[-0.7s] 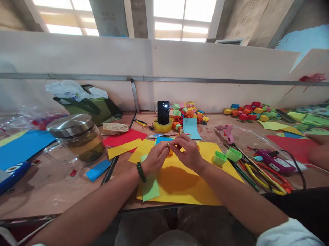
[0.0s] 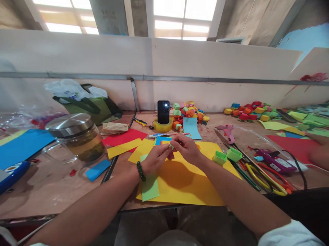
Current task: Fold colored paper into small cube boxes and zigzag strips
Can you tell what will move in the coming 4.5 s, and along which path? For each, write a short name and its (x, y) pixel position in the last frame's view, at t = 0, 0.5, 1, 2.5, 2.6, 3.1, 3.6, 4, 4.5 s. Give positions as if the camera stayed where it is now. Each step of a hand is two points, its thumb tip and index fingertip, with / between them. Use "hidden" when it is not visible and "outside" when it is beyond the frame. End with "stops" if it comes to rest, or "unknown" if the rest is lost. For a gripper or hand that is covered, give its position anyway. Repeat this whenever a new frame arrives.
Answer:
light green paper strip folded into a zigzag: (171, 146) (171, 146) (168, 128) (174, 153) (173, 154) (170, 148) (166, 140) (163, 133) (177, 143)
left hand: (174, 146)/(172, 158) (175, 148)/(173, 158) (165, 138)/(166, 133) (170, 141)/(168, 151) (169, 142)/(168, 150) (169, 148)/(169, 154) (169, 141)/(172, 147) (170, 141)/(169, 149) (168, 146)/(167, 153)
right hand: (170, 141)/(175, 147) (170, 142)/(174, 147) (179, 131)/(180, 136) (172, 148)/(165, 146) (172, 149)/(164, 145) (170, 143)/(174, 147) (173, 139)/(176, 143) (168, 142)/(169, 144) (172, 144)/(172, 145)

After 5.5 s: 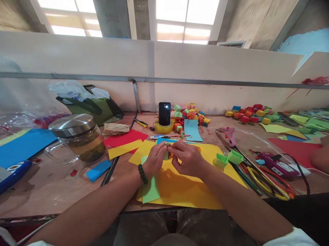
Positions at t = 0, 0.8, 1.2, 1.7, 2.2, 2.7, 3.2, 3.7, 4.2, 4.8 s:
light green paper strip folded into a zigzag: (167, 150) (172, 147) (167, 138) (175, 144) (172, 146) (167, 146) (170, 151) (172, 145) stops
left hand: (170, 145)/(168, 153) (175, 148)/(173, 156) (172, 142)/(172, 147) (170, 149)/(171, 154) (169, 147)/(169, 155) (169, 147)/(170, 150) (171, 149)/(172, 156) (175, 147)/(174, 153) (170, 148)/(169, 154) (170, 147)/(169, 156)
right hand: (174, 154)/(168, 155) (171, 145)/(175, 149) (171, 142)/(173, 145) (171, 145)/(172, 148) (173, 146)/(171, 148) (171, 155)/(164, 153) (171, 146)/(173, 150) (172, 144)/(175, 148) (169, 147)/(172, 144) (174, 146)/(172, 149)

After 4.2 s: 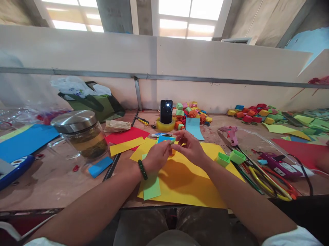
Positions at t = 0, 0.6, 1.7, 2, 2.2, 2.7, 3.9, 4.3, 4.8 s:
light green paper strip folded into a zigzag: (172, 143) (173, 144) (172, 144) (172, 145) (171, 145) (174, 146) (161, 148) stops
flat light green paper rectangle: (151, 183) (151, 183) (151, 183) (151, 183) (151, 183) (151, 183) (151, 171) (156, 164) (155, 163)
yellow paper strip: (142, 150) (142, 150) (142, 150) (142, 150) (142, 150) (142, 150) (141, 150) (133, 152) (130, 148)
left hand: (172, 146)/(171, 152) (172, 145)/(170, 154) (178, 145)/(175, 153) (179, 146)/(175, 153) (179, 146)/(173, 154) (179, 146)/(177, 156) (134, 162)/(139, 157) (135, 161)/(132, 159) (141, 156)/(132, 158)
right hand: (171, 145)/(174, 142) (176, 144)/(173, 147) (173, 142)/(174, 144) (174, 141)/(176, 148) (172, 143)/(175, 147) (175, 145)/(178, 148) (151, 196)/(152, 180) (150, 190)/(154, 168) (177, 222)/(171, 196)

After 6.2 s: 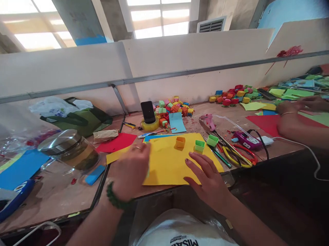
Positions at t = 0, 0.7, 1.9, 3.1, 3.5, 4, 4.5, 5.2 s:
left hand: (147, 158)/(151, 149) (163, 171)/(166, 175) (164, 163)/(163, 168) (169, 172)/(179, 166) (157, 178)/(167, 173) (167, 167)/(169, 170) (168, 175)/(170, 180) (165, 170)/(167, 172)
right hand: (188, 173)/(181, 162) (193, 167)/(189, 171) (193, 157)/(193, 157) (187, 169)/(181, 167) (202, 167)/(194, 170) (189, 163)/(187, 160) (194, 171)/(189, 173) (191, 164)/(192, 168)

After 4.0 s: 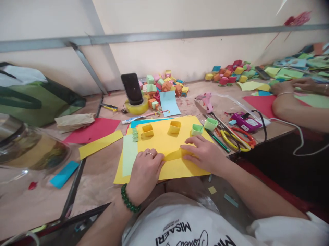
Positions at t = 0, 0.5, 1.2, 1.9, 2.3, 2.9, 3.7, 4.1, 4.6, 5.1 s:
yellow paper strip: (173, 155) (172, 161) (172, 158) (173, 157) (171, 158) (173, 157) (168, 163) (172, 166) (171, 160) (170, 159)
left hand: (159, 159)/(162, 161) (161, 170)/(164, 173) (157, 163)/(159, 165) (158, 169)/(170, 161) (148, 178)/(161, 173) (166, 172)/(168, 165) (159, 175)/(167, 156) (162, 172)/(167, 167) (159, 167)/(164, 168) (158, 165)/(162, 163)
right hand: (185, 153)/(182, 149) (191, 162)/(186, 164) (187, 154)/(189, 158) (184, 156)/(178, 158) (199, 162)/(191, 164) (186, 154)/(181, 148) (176, 155)/(176, 159) (184, 158)/(175, 158) (182, 156)/(176, 156) (179, 149)/(181, 153)

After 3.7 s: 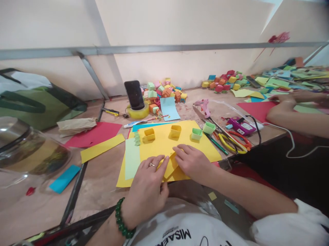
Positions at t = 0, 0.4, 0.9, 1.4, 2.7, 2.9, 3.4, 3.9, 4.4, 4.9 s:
yellow paper strip: (170, 165) (174, 168) (172, 162) (172, 161) (176, 158) (173, 159) (171, 161) (171, 160) (170, 158) (145, 137)
left hand: (162, 177)/(169, 158) (164, 174)/(169, 169) (162, 169)/(166, 170) (160, 167)/(164, 165) (159, 177)/(168, 167) (160, 182)/(167, 174) (166, 168)/(167, 171) (159, 161)/(160, 163) (163, 161)/(162, 151) (148, 134)/(154, 138)
right hand: (178, 157)/(178, 161) (185, 160)/(177, 161) (183, 158)/(177, 158) (181, 151)/(182, 156) (187, 159)/(183, 157) (193, 153)/(188, 155) (178, 160)/(173, 158) (179, 153)/(178, 148) (178, 155)/(181, 156) (137, 128)/(142, 117)

